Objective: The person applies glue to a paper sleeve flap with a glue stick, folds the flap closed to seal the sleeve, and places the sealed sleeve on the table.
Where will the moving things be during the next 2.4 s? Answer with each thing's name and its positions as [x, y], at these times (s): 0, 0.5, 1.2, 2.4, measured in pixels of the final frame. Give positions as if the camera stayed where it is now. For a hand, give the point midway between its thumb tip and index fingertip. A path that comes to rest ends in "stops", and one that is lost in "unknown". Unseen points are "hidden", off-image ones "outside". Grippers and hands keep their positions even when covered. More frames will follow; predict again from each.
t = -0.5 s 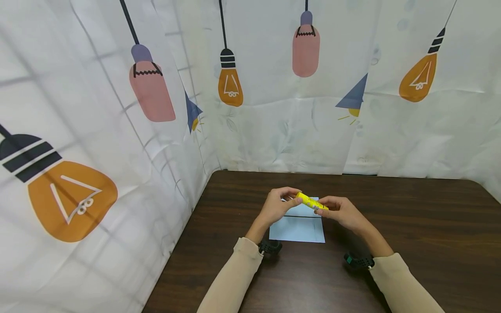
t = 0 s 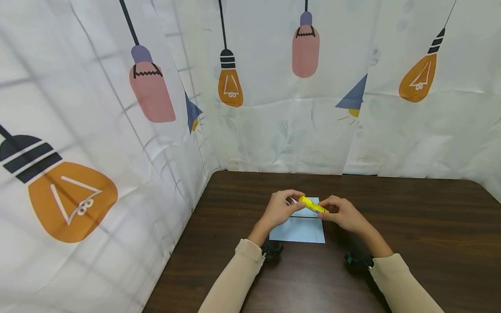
yellow glue stick: [313, 206] [317, 205] [335, 193] [351, 197]
left hand: [299, 202] [300, 202] [293, 201] [267, 203]
right hand: [311, 214] [315, 213] [328, 202] [345, 205]

